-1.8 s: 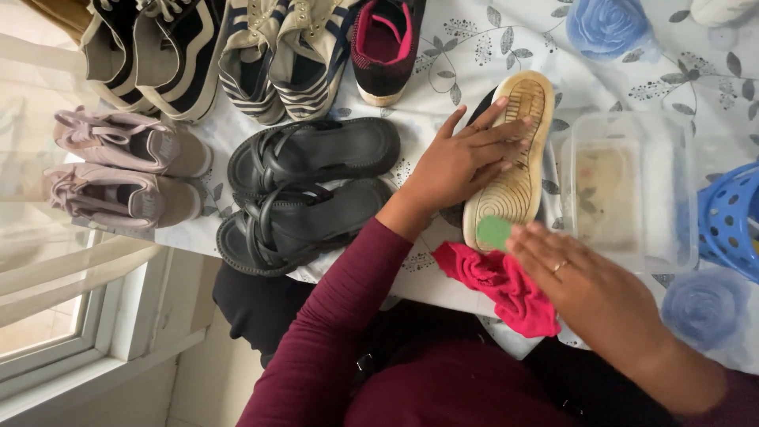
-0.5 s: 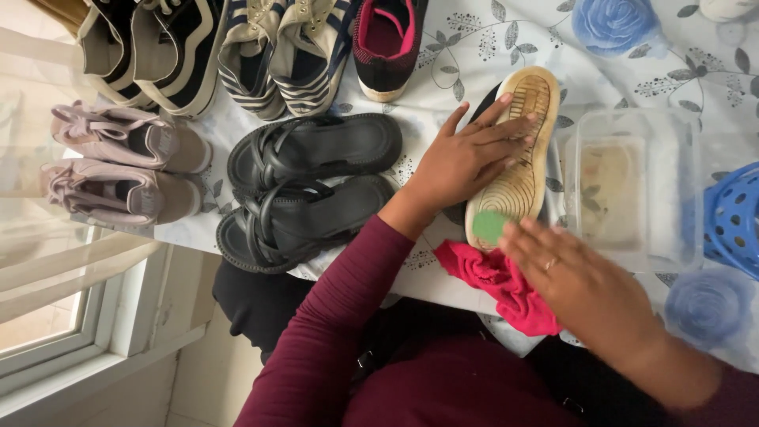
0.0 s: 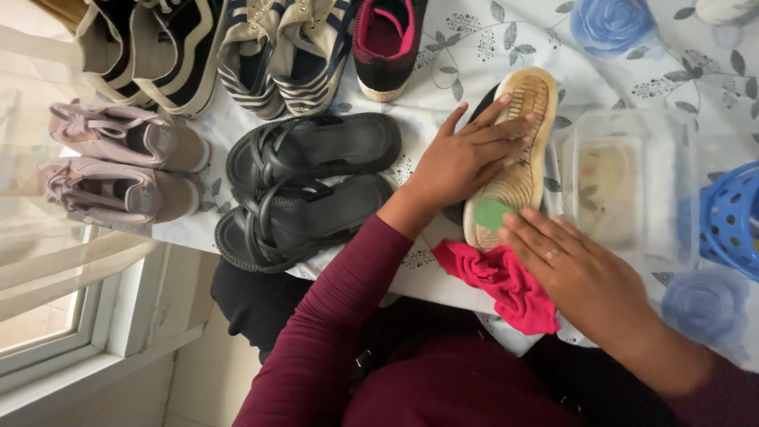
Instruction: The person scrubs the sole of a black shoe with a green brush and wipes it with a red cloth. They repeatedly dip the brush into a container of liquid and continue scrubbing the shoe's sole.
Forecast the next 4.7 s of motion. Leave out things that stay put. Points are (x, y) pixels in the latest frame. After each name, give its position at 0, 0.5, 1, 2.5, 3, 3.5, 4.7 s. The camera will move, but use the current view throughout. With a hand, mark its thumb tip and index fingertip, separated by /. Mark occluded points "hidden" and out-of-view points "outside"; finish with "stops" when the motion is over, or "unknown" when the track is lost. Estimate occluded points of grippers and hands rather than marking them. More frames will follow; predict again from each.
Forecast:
green scrub brush: (496, 217) (485, 233) (489, 234) (486, 219) (492, 255) (495, 265) (480, 294)
left hand: (508, 167)/(526, 143) (511, 164)/(526, 142) (509, 166)/(526, 144) (507, 169)/(528, 138) (508, 169)/(529, 139) (506, 171)/(529, 138) (473, 225)/(528, 221)
right hand: (541, 266)/(507, 222) (536, 272)/(493, 238) (545, 273)/(499, 241) (515, 277)/(493, 234) (536, 300)/(501, 263) (546, 314)/(502, 279) (530, 334)/(498, 296)

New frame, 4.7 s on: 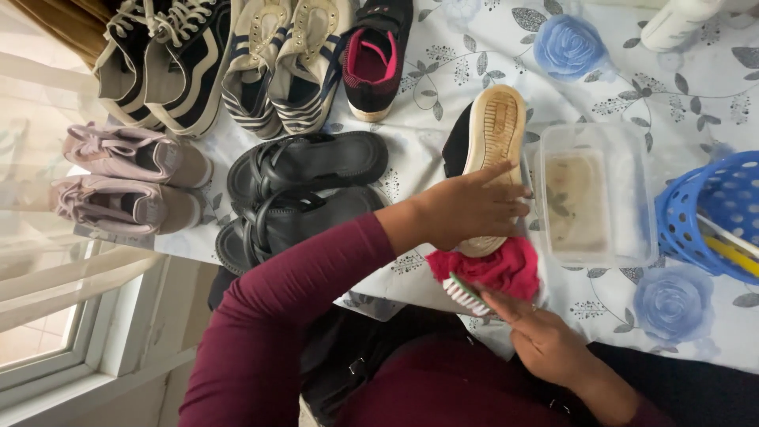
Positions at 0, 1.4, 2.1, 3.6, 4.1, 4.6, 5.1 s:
green scrub brush: (468, 294) (581, 188) (563, 200) (475, 253) (476, 262) (476, 254) (480, 261)
left hand: (461, 231)/(510, 225) (482, 273)/(519, 179) (501, 202)/(510, 156) (493, 200)/(507, 156) stops
right hand: (516, 331)/(485, 294) (623, 250)/(596, 200) (618, 260)/(583, 202) (530, 285)/(491, 257) (535, 292)/(488, 261) (532, 286)/(489, 255) (536, 293)/(494, 261)

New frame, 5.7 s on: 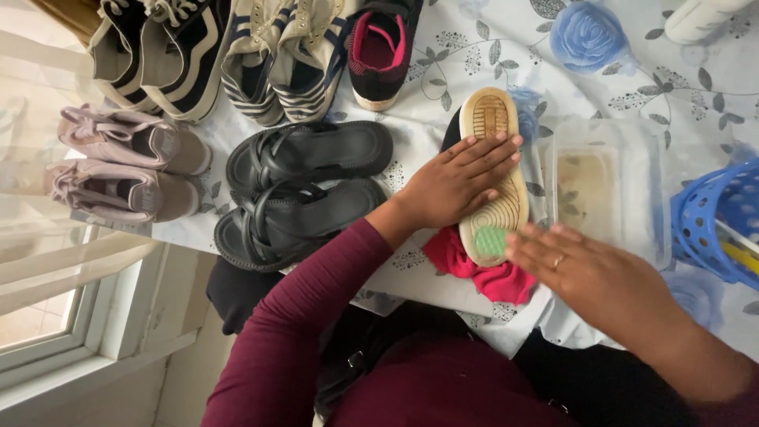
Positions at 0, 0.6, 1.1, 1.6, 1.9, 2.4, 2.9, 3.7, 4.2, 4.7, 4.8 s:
green scrub brush: (495, 243) (484, 238) (492, 242) (482, 232) (508, 244) (509, 238) (521, 234) (511, 263) (507, 268) (511, 268) (510, 248)
right hand: (571, 269)/(511, 241) (555, 271)/(499, 243) (520, 303)/(504, 255) (516, 288)/(494, 244) (557, 302)/(522, 254) (537, 304)/(524, 251) (564, 298)/(539, 248) (561, 325)/(527, 276) (561, 320)/(525, 274) (593, 312)/(532, 271) (579, 299)/(526, 257)

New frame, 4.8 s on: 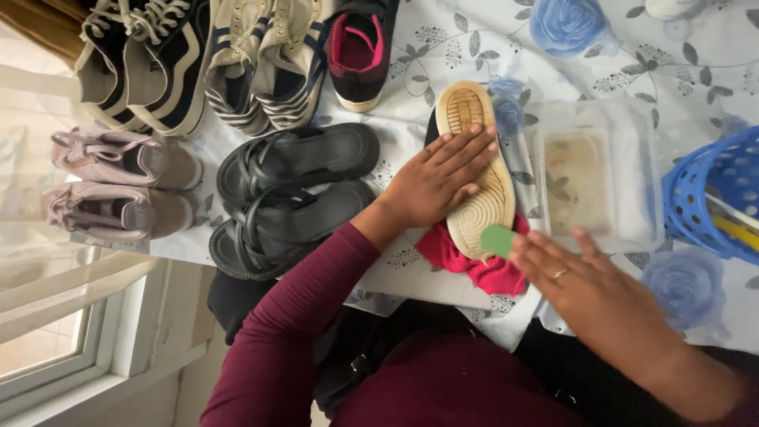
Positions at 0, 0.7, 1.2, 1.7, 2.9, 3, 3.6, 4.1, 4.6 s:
green scrub brush: (500, 242) (502, 263) (505, 238) (506, 220) (497, 251) (513, 243) (478, 229) (469, 233) (470, 233)
right hand: (572, 290)/(516, 250) (577, 309)/(522, 271) (565, 289)/(524, 246) (577, 270)/(519, 231) (566, 300)/(516, 257) (599, 296)/(533, 251) (551, 270)/(492, 236) (530, 276)/(484, 240) (536, 271)/(486, 239)

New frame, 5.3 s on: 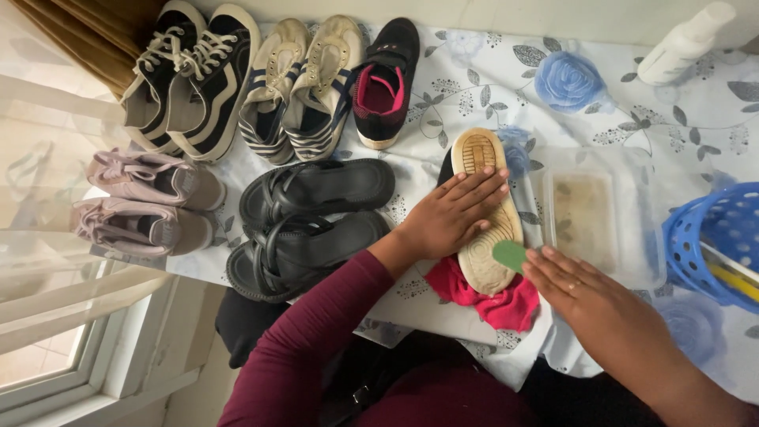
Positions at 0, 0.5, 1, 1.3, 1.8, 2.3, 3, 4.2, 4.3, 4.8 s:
green scrub brush: (512, 256) (515, 251) (521, 243) (511, 278) (508, 287) (517, 275) (518, 288) (510, 282) stops
right hand: (574, 305)/(528, 262) (568, 307)/(532, 261) (562, 301)/(534, 253) (565, 335)/(524, 288) (551, 346)/(520, 297) (573, 329)/(530, 281) (562, 346)/(532, 298) (551, 341)/(524, 290) (558, 337)/(526, 291) (558, 335)/(527, 288)

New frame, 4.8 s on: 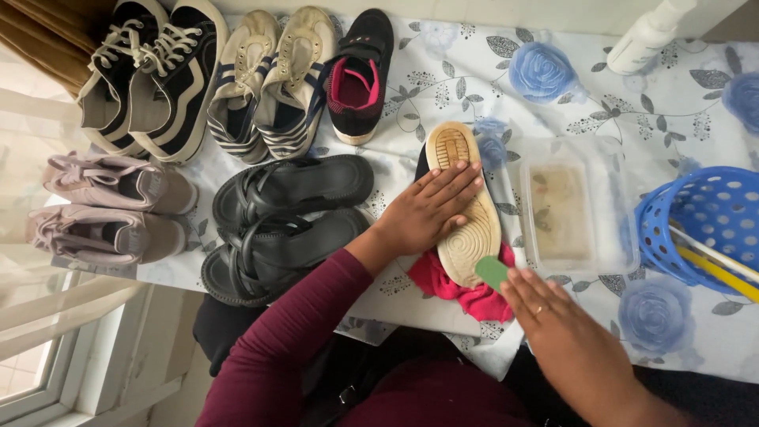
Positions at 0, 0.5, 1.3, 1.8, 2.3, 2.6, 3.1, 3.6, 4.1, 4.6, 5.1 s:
green scrub brush: (493, 274) (503, 232) (486, 233) (491, 278) (484, 232) (486, 276) (487, 241) (491, 258) (488, 282) (488, 226) (488, 279)
right hand: (537, 327)/(507, 281) (532, 287)/(516, 239) (513, 289)/(498, 245) (515, 343)/(500, 293) (491, 295)/(488, 248) (504, 343)/(489, 294) (494, 304)/(488, 256) (507, 321)/(497, 271) (509, 343)/(493, 295) (490, 285)/(492, 240) (506, 342)/(493, 291)

